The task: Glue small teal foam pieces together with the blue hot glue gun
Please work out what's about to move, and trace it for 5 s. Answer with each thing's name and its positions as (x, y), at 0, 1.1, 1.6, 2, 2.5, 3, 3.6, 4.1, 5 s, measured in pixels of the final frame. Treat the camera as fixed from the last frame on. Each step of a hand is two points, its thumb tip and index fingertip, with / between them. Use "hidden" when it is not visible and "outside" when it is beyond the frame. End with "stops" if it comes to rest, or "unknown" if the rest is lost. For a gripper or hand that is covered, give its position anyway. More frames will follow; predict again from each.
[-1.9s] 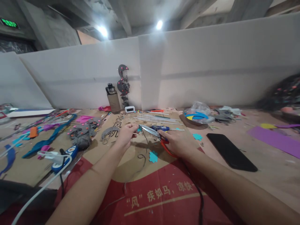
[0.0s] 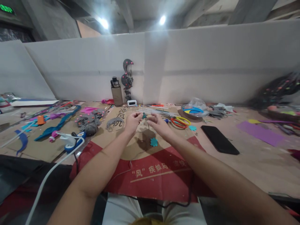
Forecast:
blue hot glue gun: hidden (158, 109) (160, 108) (157, 113) (156, 115) stops
teal foam piece on gray yarn: (144, 116) (137, 111) stops
left hand: (144, 114)/(143, 115) (138, 109)/(135, 111) (137, 111)/(136, 112) (138, 111)/(136, 113) stops
right hand: (148, 122)/(149, 116) (160, 115)/(160, 110) (157, 119)/(158, 113) (154, 121)/(155, 116) (154, 122)/(153, 118) stops

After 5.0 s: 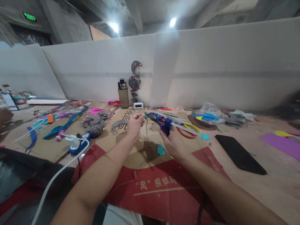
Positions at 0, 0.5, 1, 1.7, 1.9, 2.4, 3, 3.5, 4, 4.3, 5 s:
blue hot glue gun: (162, 121) (171, 121) (176, 131) stops
teal foam piece on gray yarn: (146, 116) (143, 114) (155, 120) (158, 124) (158, 125) (161, 127) (163, 127) (161, 128) stops
left hand: (146, 115)/(145, 115) (143, 112)/(141, 114) (154, 119)/(153, 118) (159, 121)/(156, 123) (159, 122)/(157, 123) (162, 124)/(159, 127) (164, 127)/(162, 127) (163, 127)/(161, 128) (163, 125)/(160, 127) (162, 125)/(159, 127) (160, 125)/(159, 125)
right hand: (160, 129)/(160, 124) (167, 125)/(168, 127) (159, 125)/(163, 119) (161, 124)/(161, 121) (161, 123)/(160, 124) (164, 124)/(164, 128) (165, 125)/(166, 129) (165, 127)/(165, 130) (165, 126)/(165, 129) (163, 125)/(164, 128) (164, 126)/(164, 125)

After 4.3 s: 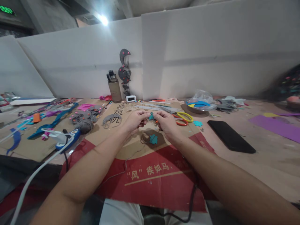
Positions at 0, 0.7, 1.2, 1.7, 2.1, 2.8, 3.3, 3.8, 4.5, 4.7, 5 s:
blue hot glue gun: (161, 114) (161, 114) (161, 114) (157, 117) (155, 118) (159, 115) (158, 103) (153, 107) stops
teal foam piece on gray yarn: (151, 116) (150, 117) (150, 116) (146, 111) (142, 107) (139, 107) (134, 108) (136, 109) stops
left hand: (151, 114)/(150, 116) (150, 114)/(149, 115) (150, 114)/(148, 114) (145, 108)/(144, 109) (142, 106)/(140, 106) (138, 105)/(136, 105) (135, 106)/(133, 108) (137, 107)/(135, 109) stops
right hand: (153, 113)/(155, 117) (154, 115)/(154, 114) (158, 113)/(159, 116) (147, 119)/(146, 122) (157, 111)/(155, 116) (162, 121)/(163, 122) (159, 117)/(157, 108) (152, 115)/(153, 114) (152, 116)/(151, 109) stops

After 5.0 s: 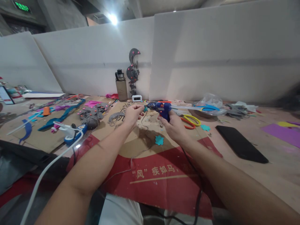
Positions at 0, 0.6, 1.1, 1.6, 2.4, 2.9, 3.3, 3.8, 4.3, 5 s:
blue hot glue gun: (162, 109) (168, 109) (161, 120) stops
teal foam piece on gray yarn: (145, 109) (143, 108) (153, 111) (160, 114) (158, 118) (156, 113) stops
left hand: (145, 107)/(144, 108) (143, 106)/(141, 107) (152, 110)/(150, 110) (160, 114)/(158, 115) (159, 118)/(156, 121) (159, 116)/(152, 117) (159, 115)/(151, 115) (161, 116)/(158, 116) stops
right hand: (159, 116)/(159, 109) (164, 114)/(165, 113) (159, 116)/(163, 112) (161, 113)/(163, 115) (161, 117)/(159, 117) (161, 115)/(159, 119) stops

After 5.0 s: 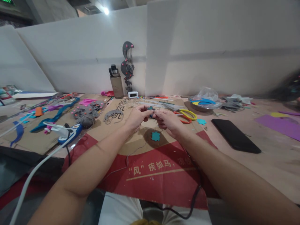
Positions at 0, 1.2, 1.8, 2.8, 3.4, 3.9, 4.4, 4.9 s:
teal foam piece on gray yarn: (151, 110) (153, 112) (151, 113) (153, 113) (154, 112) (154, 114) (144, 106) (119, 94)
left hand: (155, 111)/(151, 112) (154, 113)/(155, 113) (153, 111)/(152, 110) (153, 108)/(151, 111) (154, 110)/(151, 110) (156, 110)/(154, 112) (144, 103)/(142, 106) (118, 92)/(117, 95)
right hand: (154, 110)/(155, 117) (155, 112)/(155, 118) (153, 114)/(155, 117) (156, 110)/(157, 118) (156, 110)/(156, 114) (157, 111)/(157, 115) (153, 114)/(150, 117) (161, 107)/(158, 113)

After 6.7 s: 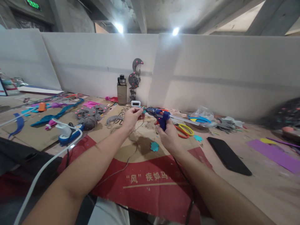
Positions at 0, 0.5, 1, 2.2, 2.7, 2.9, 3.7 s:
blue hot glue gun: (159, 116) (160, 115) (160, 115) (158, 125) hidden hidden hidden
teal foam piece on gray yarn: (144, 111) (144, 110) (145, 110) (143, 110) (155, 118) stops
left hand: (145, 109)/(142, 111) (145, 109)/(142, 111) (145, 109)/(142, 111) (143, 109)/(141, 110) (155, 118)/(154, 118) stops
right hand: (157, 125)/(157, 121) (158, 125)/(158, 120) (157, 125)/(158, 120) (159, 129)/(162, 129) (152, 125)/(160, 119) stops

